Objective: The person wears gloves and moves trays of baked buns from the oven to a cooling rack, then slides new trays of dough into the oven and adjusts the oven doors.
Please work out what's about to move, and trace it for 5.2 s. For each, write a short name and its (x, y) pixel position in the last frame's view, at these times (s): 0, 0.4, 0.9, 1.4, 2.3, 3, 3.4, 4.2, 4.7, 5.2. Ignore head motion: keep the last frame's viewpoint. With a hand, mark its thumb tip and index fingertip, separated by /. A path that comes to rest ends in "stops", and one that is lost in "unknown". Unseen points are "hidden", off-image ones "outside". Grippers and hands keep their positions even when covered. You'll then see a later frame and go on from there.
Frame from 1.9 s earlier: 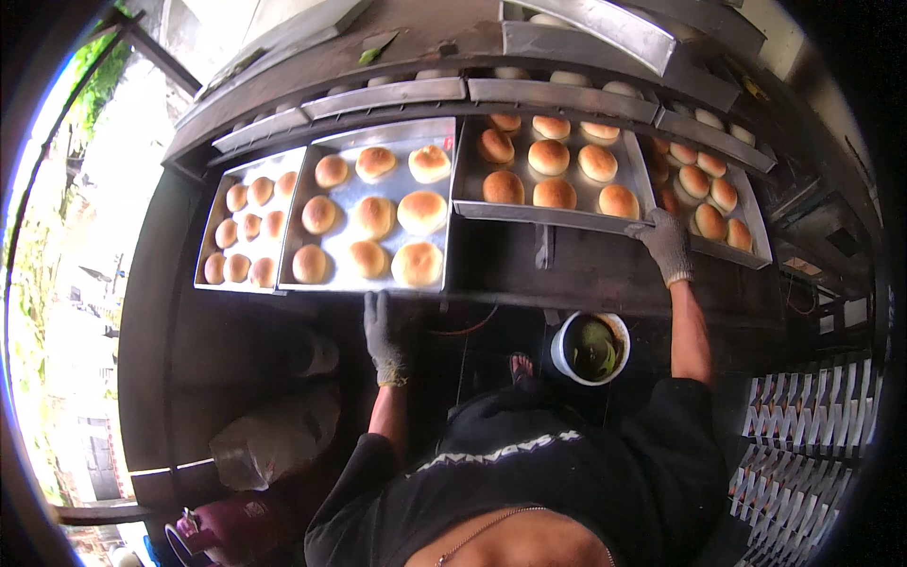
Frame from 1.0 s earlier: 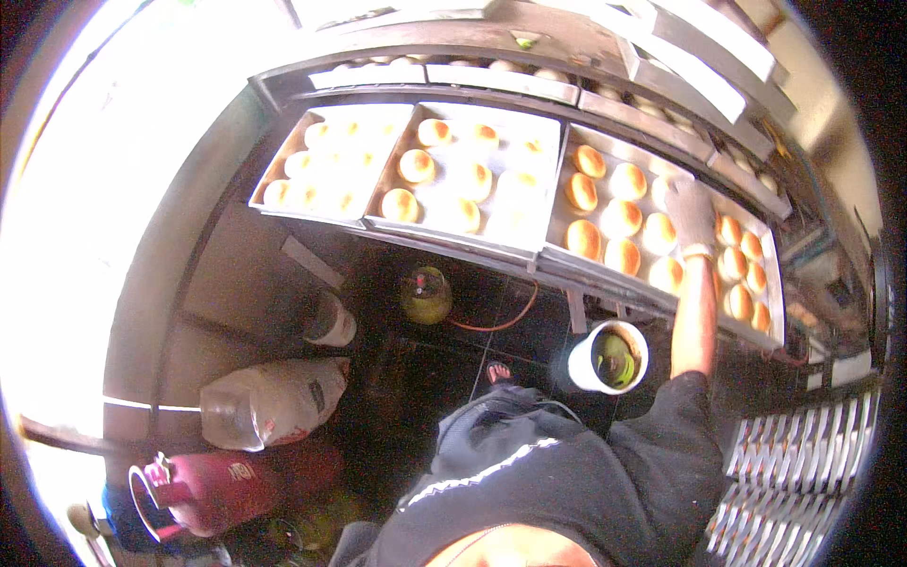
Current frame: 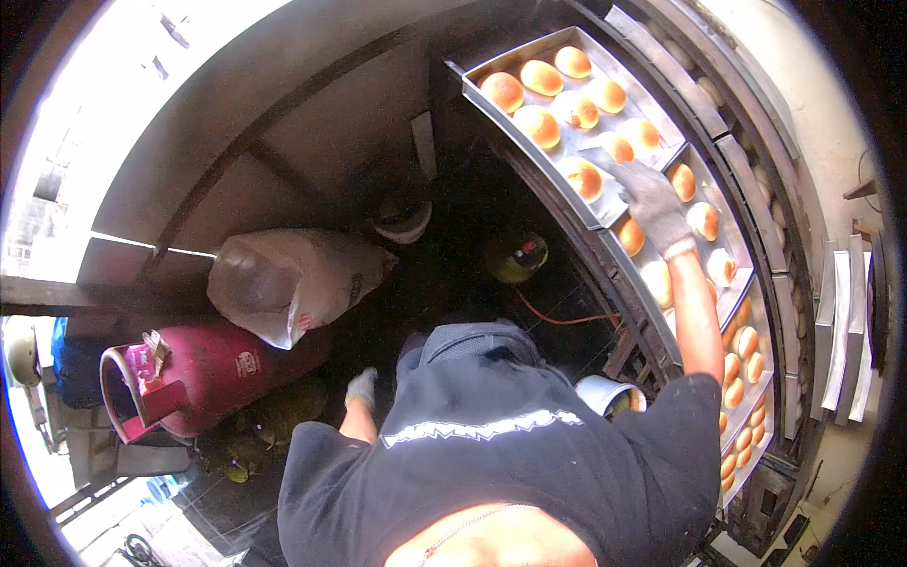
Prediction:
green-handled knife: (602, 160) (565, 120) (590, 125) (661, 284) (672, 233) (670, 246) (670, 201) (722, 356) (697, 329) (668, 280)
left hand: (375, 369)/(369, 378) (351, 309)/(346, 306) (386, 368)/(377, 375) (373, 296)/(371, 298) (442, 465)/(435, 469) (441, 462)/(430, 461) (462, 448)/(456, 449) (389, 356)/(383, 362) (482, 417)/(478, 409) (484, 498)/(477, 491)
right hand: (633, 194)/(618, 171) (572, 136)/(560, 117) (608, 144)/(600, 124) (664, 306)/(663, 282) (680, 247)/(675, 224) (669, 249)/(667, 237) (672, 210)/(669, 198) (717, 375)/(722, 363) (694, 347)/(693, 336) (672, 293)/(670, 281)

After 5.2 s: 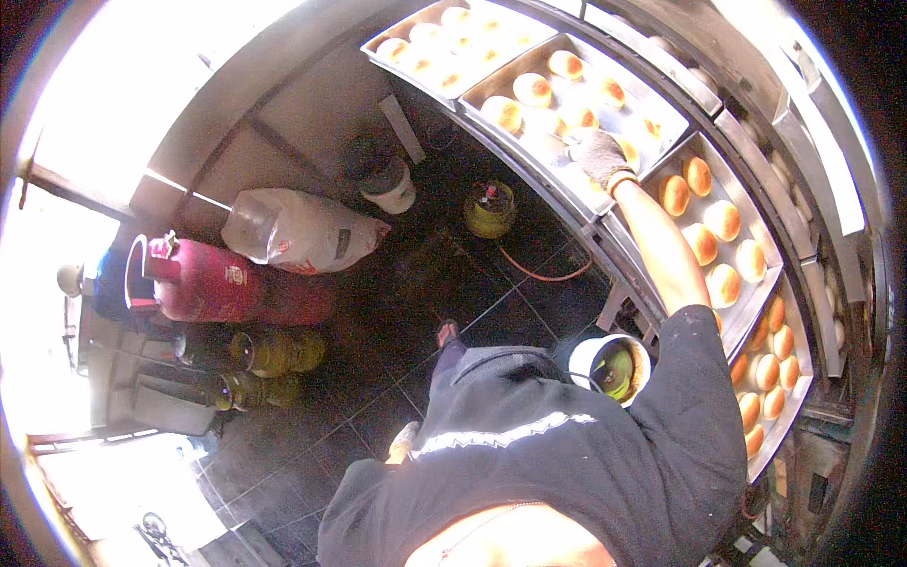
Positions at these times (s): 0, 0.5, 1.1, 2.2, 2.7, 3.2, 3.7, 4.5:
green-handled knife: (564, 139) (581, 142) (681, 273) (699, 250) (756, 390) (776, 337) (800, 262) (694, 29)
left hand: (426, 427)/(422, 421) (380, 304)/(382, 310) (416, 370)/(414, 360) (436, 399)/(429, 402) (439, 365)/(431, 359) (485, 387)/(483, 376) (476, 308)/(473, 305) (407, 290)/(413, 285)
right hand: (570, 147)/(569, 141) (584, 147)/(587, 138) (698, 302)/(693, 280) (700, 266)/(700, 248) (751, 400)/(758, 389) (772, 353)/(775, 345) (790, 287)/(804, 275) (721, 219)/(741, 207)

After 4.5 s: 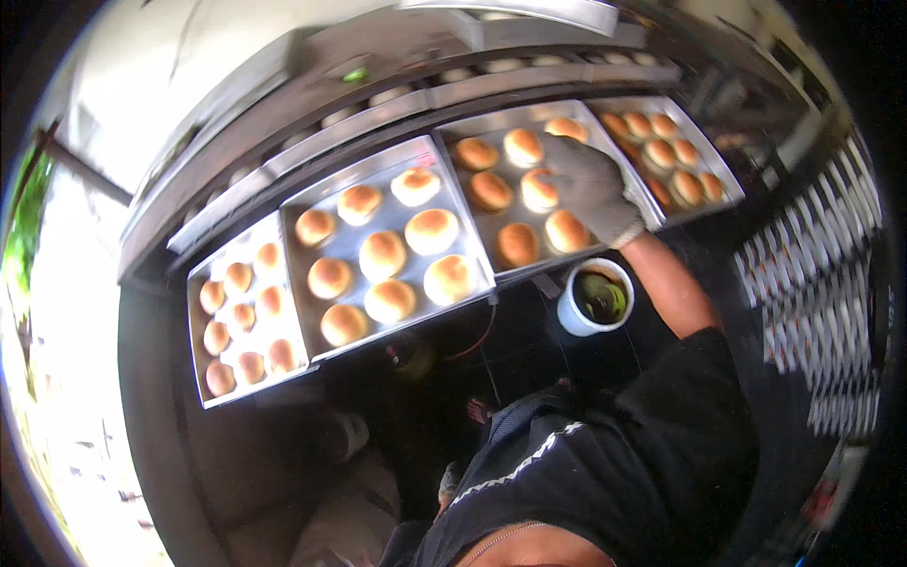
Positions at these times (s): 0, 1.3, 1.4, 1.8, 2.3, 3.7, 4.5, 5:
metal tray of baked buns: (245, 312) (245, 312) (245, 312) (245, 312) (245, 312) (245, 312) (245, 312) (262, 294)
metal tray of baked buns: (383, 248) (383, 248) (383, 248) (383, 248) (383, 248) (383, 248) (364, 213) (650, 237)
metal tray of baked buns: (531, 189) (685, 281) (708, 271) (728, 320) (724, 386) (728, 417) stops
metal tray of baked buns: (663, 156) (738, 423) (734, 419) (698, 408) (669, 390) stops
left hand: (459, 471)/(455, 463) (651, 358)/(641, 354) (675, 341)/(664, 337) (708, 342)/(703, 333) (696, 376)/(690, 380) (522, 502)/(511, 497) (348, 421)/(335, 403) (319, 369)/(327, 366)
right hand: (549, 171)/(546, 143) (706, 444)/(709, 444) (705, 432)/(707, 433) (676, 410)/(676, 412) (700, 423)/(697, 424) (720, 372)/(715, 363) (451, 179)/(460, 187) (690, 323)/(681, 321)

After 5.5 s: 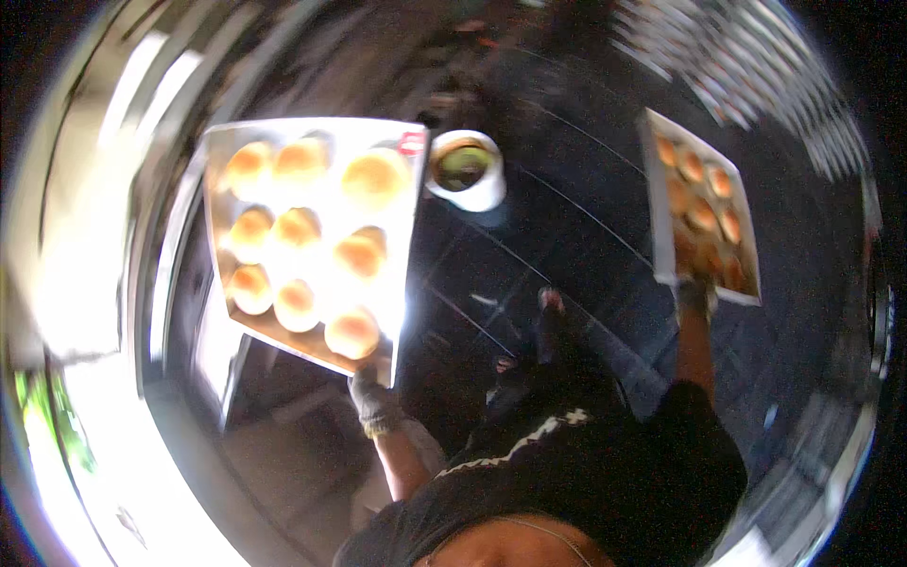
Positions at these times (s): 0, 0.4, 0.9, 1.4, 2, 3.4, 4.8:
metal tray of baked buns: (309, 238) (500, 137) (596, 176) (637, 181) (709, 205) (706, 212) (706, 212)
metal tray of baked buns: (701, 210) (711, 205) (700, 224) (668, 228) (668, 228) (668, 228) hidden
left hand: (365, 360)/(370, 350) (528, 253)/(515, 242) (597, 244)/(585, 238) (622, 229)/(622, 232) (666, 278)/(655, 262) (574, 376)/(571, 366) (572, 333)/(576, 325)
right hand: (690, 263)/(688, 262) (705, 228)/(705, 233) (673, 245)/(677, 250) (672, 234)/(672, 233) (722, 253)/(719, 252) (693, 302)/(696, 302) (362, 145)/(363, 136)

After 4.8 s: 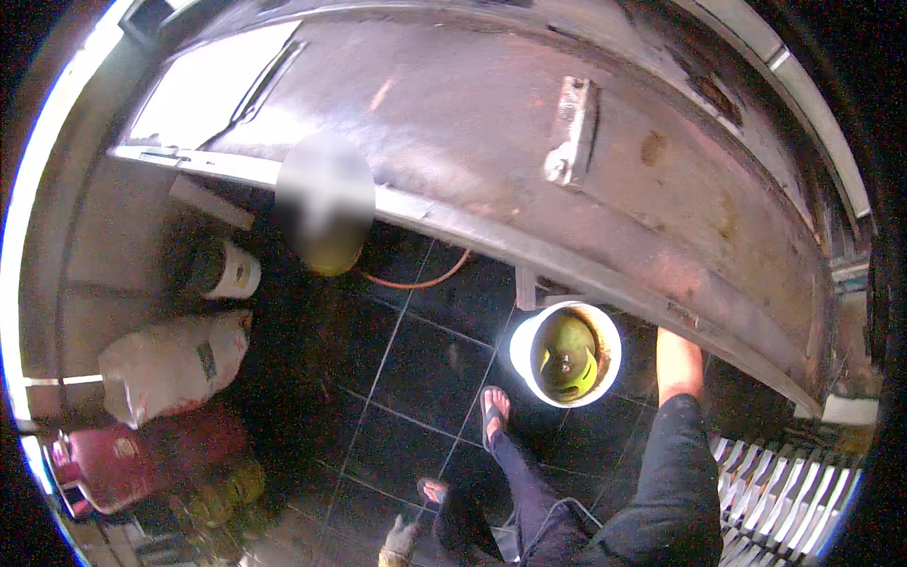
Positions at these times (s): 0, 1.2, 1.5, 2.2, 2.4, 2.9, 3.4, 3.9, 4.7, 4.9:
metal tray of baked buns: hidden (449, 210) (449, 210) (449, 210) (449, 210) (454, 296) (458, 396) (462, 488) (731, 112) (711, 65)
metal tray of baked buns: hidden (652, 315) (652, 315) (652, 315) (652, 315) (661, 399) (659, 472) (650, 530) (801, 314) (800, 264)
left hand: (409, 525)/(419, 526) (302, 514)/(306, 512) (251, 450)/(257, 452) (231, 487)/(238, 483) (216, 501)/(220, 495) (253, 427)/(260, 418) (499, 278)/(492, 261) (361, 502)/(370, 509) (539, 216)/(531, 239) (610, 147)/(585, 151)
right hand: (639, 263)/(651, 258) (297, 134)/(320, 110) (319, 92)/(342, 82) (266, 146)/(286, 143) (242, 177)/(254, 164) (567, 371)/(578, 367) (681, 368)/(676, 357) outside/(615, 559) (805, 411)/(794, 391) (816, 343)/(800, 334)

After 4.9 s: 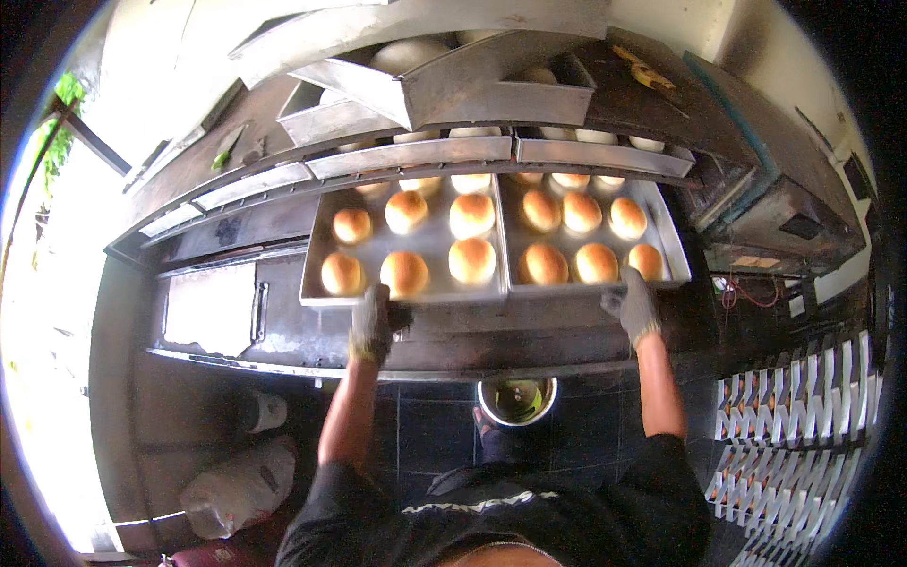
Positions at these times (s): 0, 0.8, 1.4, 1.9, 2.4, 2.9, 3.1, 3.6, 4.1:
metal tray of baked buns: (405, 234) (404, 181) stops
metal tray of baked buns: (588, 227) (521, 211) stops
metal tray of baked buns: (230, 331) (230, 331) (230, 331) (216, 372) (205, 416) (160, 359) (168, 318) (221, 263) (199, 270)
metal tray of baked buns: (300, 331) (300, 331) (300, 331) (283, 385) (268, 444) (200, 380) (216, 324) (303, 253) (237, 279)
left hand: (396, 292)/(393, 295) (336, 397)/(333, 366) (253, 480)/(257, 469) (241, 354)/(238, 350) (205, 454)/(212, 457) (164, 405)/(173, 408) (163, 357)/(173, 357) (212, 273)/(210, 265) (180, 348)/(182, 339)
right hand: (628, 268)/(617, 269) (532, 222)/(530, 230) (299, 424)/(305, 426) (325, 345)/(336, 339) (299, 496)/(308, 487) (243, 438)/(253, 424) (251, 368)/(261, 357) (314, 243)/(320, 246) (251, 309)/(256, 310)

